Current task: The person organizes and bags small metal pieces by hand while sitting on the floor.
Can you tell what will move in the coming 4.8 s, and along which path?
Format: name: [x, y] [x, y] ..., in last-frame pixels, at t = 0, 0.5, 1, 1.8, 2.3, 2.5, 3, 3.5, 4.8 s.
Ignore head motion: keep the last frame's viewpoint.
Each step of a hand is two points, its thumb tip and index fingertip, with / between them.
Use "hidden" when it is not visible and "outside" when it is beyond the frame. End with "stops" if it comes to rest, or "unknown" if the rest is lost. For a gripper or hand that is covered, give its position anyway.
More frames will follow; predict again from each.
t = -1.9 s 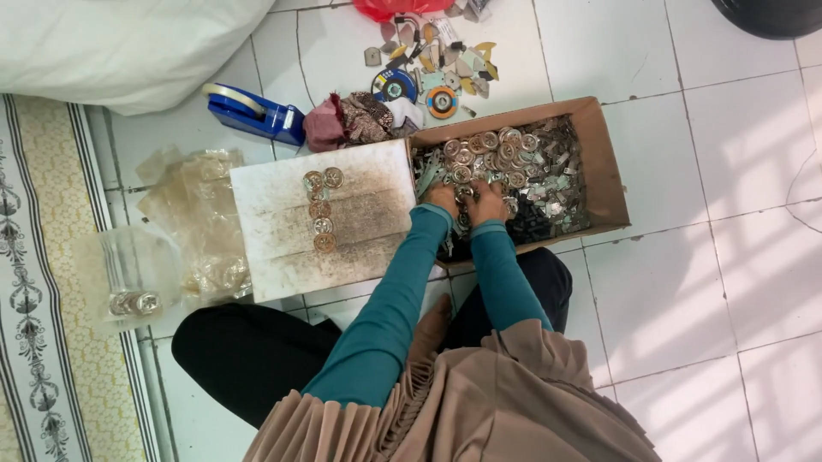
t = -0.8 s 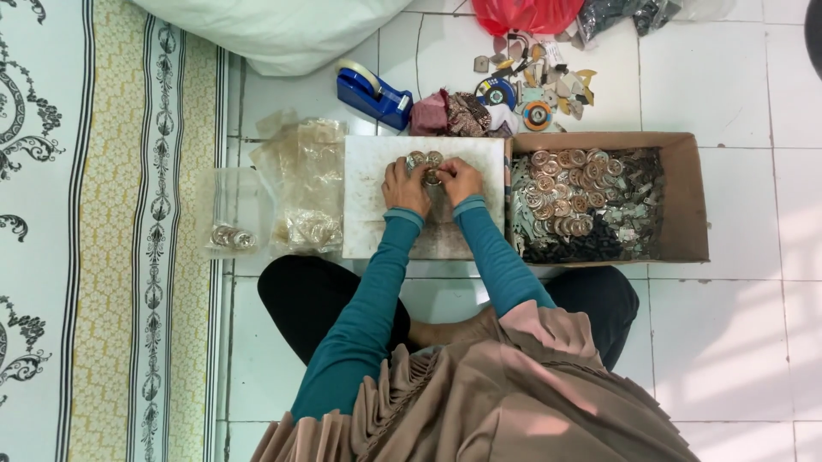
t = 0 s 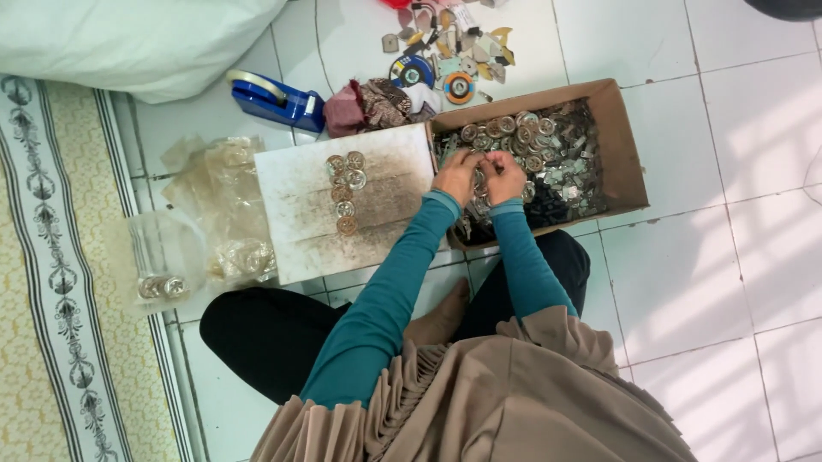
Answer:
round metal ornament: hidden hidden [495, 183] [501, 173] [386, 183] [364, 189] [358, 185] [345, 184] [345, 184]
left hand: [473, 170]/[483, 155] [466, 206]/[471, 190] [469, 202]/[477, 182] [486, 175]/[490, 163] [380, 187]/[377, 175] [358, 198]/[351, 185] [353, 190]/[346, 179] [465, 176]/[473, 166] [463, 187]/[467, 177]
right hand: [485, 157]/[490, 155] [488, 193]/[494, 181] [500, 185]/[503, 179] [507, 175]/[508, 171] [400, 177]/[399, 172] [375, 180]/[375, 176] [367, 175]/[372, 168] [474, 170]/[477, 169] [484, 177]/[488, 165]

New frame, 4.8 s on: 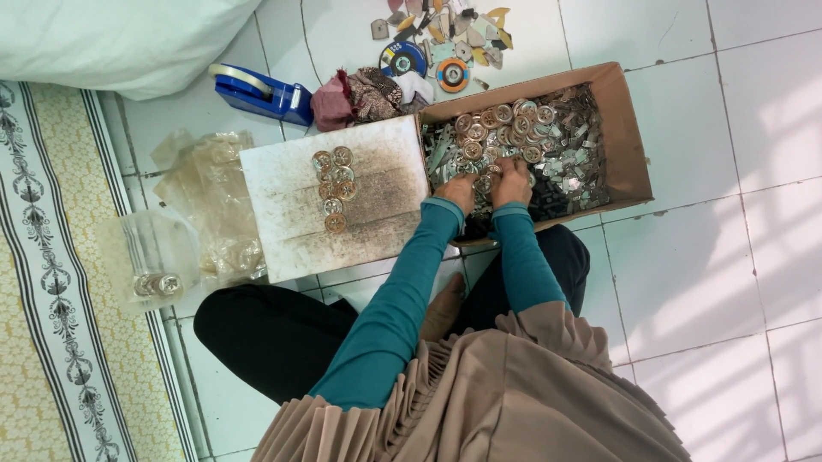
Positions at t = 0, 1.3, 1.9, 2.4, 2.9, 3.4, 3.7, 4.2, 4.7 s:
round metal ornament: hidden hidden [497, 177] [467, 165] [359, 201] [355, 204] stops
left hand: [471, 188]/[476, 176] [477, 187]/[473, 164] [476, 186]/[474, 163] [457, 178]/[457, 147] [355, 222]/[343, 199] [384, 205]/[379, 183] [484, 188]/[493, 165] [473, 200]/[473, 174] [464, 183]/[463, 157]
right hand: [494, 176]/[498, 163] [493, 172]/[495, 166] [495, 172]/[498, 170] [475, 161]/[481, 158] [365, 191]/[370, 186] [386, 178]/[390, 173] [492, 159]/[491, 155] [479, 176]/[481, 160] [478, 168]/[481, 165]

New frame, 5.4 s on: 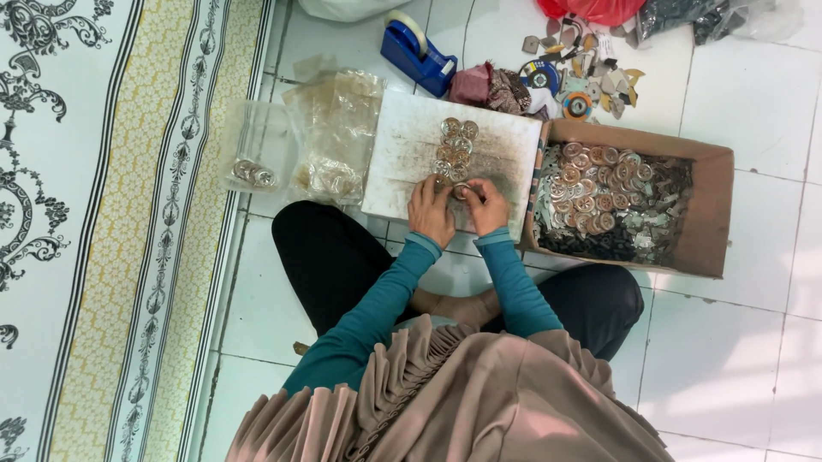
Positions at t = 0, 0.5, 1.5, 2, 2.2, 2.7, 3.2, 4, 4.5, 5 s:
round metal ornament: [461, 191] [456, 191] [443, 195] stops
small clear plastic bag: hidden hidden hidden hidden hidden [328, 167] [329, 177] [387, 232] [430, 264] [411, 284]
left hand: [448, 208]/[451, 189] [438, 209]/[444, 191] [327, 191]/[326, 185] [320, 187]/[323, 183] [321, 187]/[325, 183] [326, 191]/[324, 188] [314, 186]/[314, 175] [383, 214]/[393, 208] [420, 252]/[432, 243] [411, 278]/[420, 262]
right hand: [465, 188]/[469, 182] [459, 186]/[468, 175] [342, 178]/[340, 165] [344, 177]/[340, 163] [348, 174]/[344, 165] [348, 167]/[348, 155] [334, 136]/[329, 127] [403, 260]/[384, 249] [444, 253]/[447, 252] [411, 288]/[410, 291]

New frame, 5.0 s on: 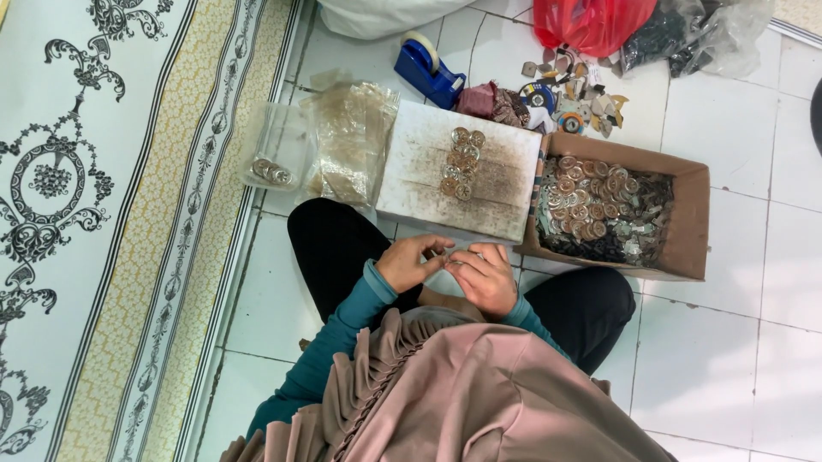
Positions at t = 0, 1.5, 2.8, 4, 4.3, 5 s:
round metal ornament: [465, 180] [481, 189] hidden hidden hidden hidden
round metal ornament: [462, 193] [481, 193] [459, 258] [454, 208] hidden hidden
small clear plastic bag: [447, 262] [429, 218] [421, 209] [446, 213] [441, 210] [436, 181]
left hand: [446, 257]/[452, 244] [411, 216]/[433, 200] [403, 209]/[426, 196] [444, 204]/[467, 192] [425, 195]/[451, 193] [415, 175]/[453, 147]
right hand: [450, 264]/[448, 266] [477, 191]/[487, 175] [465, 258]/[463, 241] [459, 208]/[455, 197] [456, 212]/[459, 206] [541, 160]/[538, 153]

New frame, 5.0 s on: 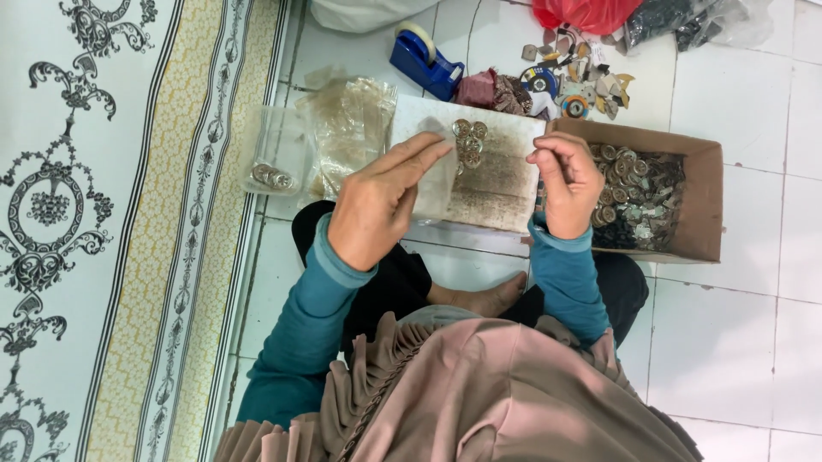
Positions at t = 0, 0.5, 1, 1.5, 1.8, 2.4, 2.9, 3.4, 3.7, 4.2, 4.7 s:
round metal ornament: [454, 154] [454, 154] [454, 154] [454, 154] [454, 154] [454, 154] [454, 154] [454, 155] [455, 159] [457, 166] [453, 176]
round metal ornament: [450, 181] [450, 181] [450, 181] [452, 184] [449, 185] [478, 176] hidden hidden hidden hidden hidden
round metal ornament: [471, 159] [471, 159] [469, 162] [455, 183] [452, 184] [479, 176] hidden hidden hidden hidden hidden
small clear plastic bag: [434, 180] [411, 183] [416, 189] [420, 188] [426, 193] [430, 195] [434, 194] [424, 183] [443, 196] [435, 189] [422, 196]
left hand: [412, 174]/[449, 143] [398, 172]/[422, 146] [408, 173]/[427, 156] [409, 169]/[434, 155] [418, 178]/[441, 163] [419, 178]/[444, 170] [420, 180]/[450, 165] [410, 164]/[433, 150] [430, 182]/[464, 166] [424, 169]/[454, 153] [416, 171]/[435, 159]
right hand: [542, 149]/[539, 142] [491, 177]/[491, 167] [468, 167]/[471, 151] [446, 188]/[449, 172] [446, 191]/[450, 170] [477, 178]/[487, 170] [508, 137]/[507, 132] [460, 160]/[454, 146] [463, 157]/[454, 143] [447, 174]/[454, 165] [449, 177]/[456, 169]

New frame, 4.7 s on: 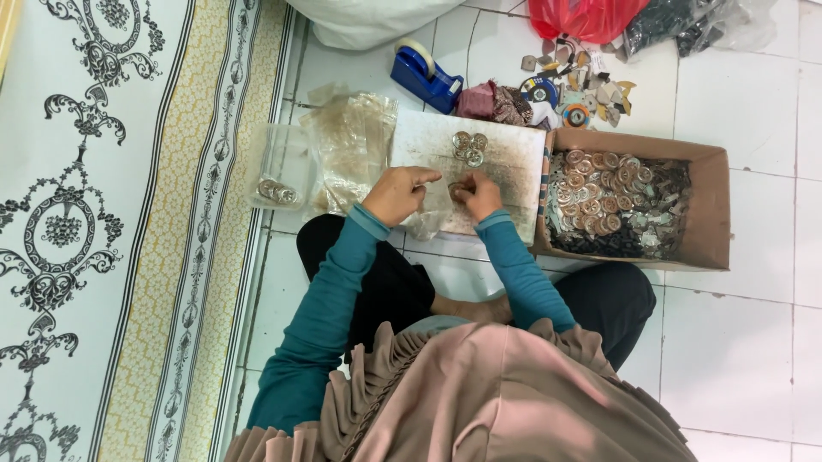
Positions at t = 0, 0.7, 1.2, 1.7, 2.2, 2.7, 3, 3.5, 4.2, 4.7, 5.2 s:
round metal ornament: [462, 140] [462, 140] [462, 140] [462, 140] [462, 140] [462, 140] [462, 140] [466, 145] [470, 152] [485, 156] hidden
round metal ornament: [460, 153] [460, 153] [460, 153] [460, 153] [460, 153] [460, 153] [460, 153] [465, 154] [470, 156] [486, 160] hidden
round metal ornament: [474, 158] [474, 158] [474, 158] [477, 152] [482, 155] [462, 145] hidden hidden hidden hidden hidden
small clear plastic bag: [428, 209] [435, 203] [433, 192] [451, 188] [445, 185] [439, 186] [446, 190] [437, 175] [442, 182] [440, 189] [415, 203]
left hand: [421, 185]/[441, 173] [429, 181]/[450, 169] [427, 177]/[447, 164] [436, 178]/[467, 155] [438, 174]/[464, 154] [437, 169]/[460, 152] [433, 176]/[465, 154] [426, 159]/[449, 141] [431, 170]/[455, 153] [428, 175]/[453, 162] [419, 171]/[441, 158]
right hand: [455, 189]/[462, 180] [466, 170]/[463, 161] [491, 156]/[494, 143] [471, 158]/[479, 142] [473, 158]/[480, 154] [458, 169]/[461, 152] [481, 133]/[480, 118] [455, 159]/[453, 147] [464, 159]/[468, 151] [475, 163]/[495, 145] [430, 200]/[428, 178]

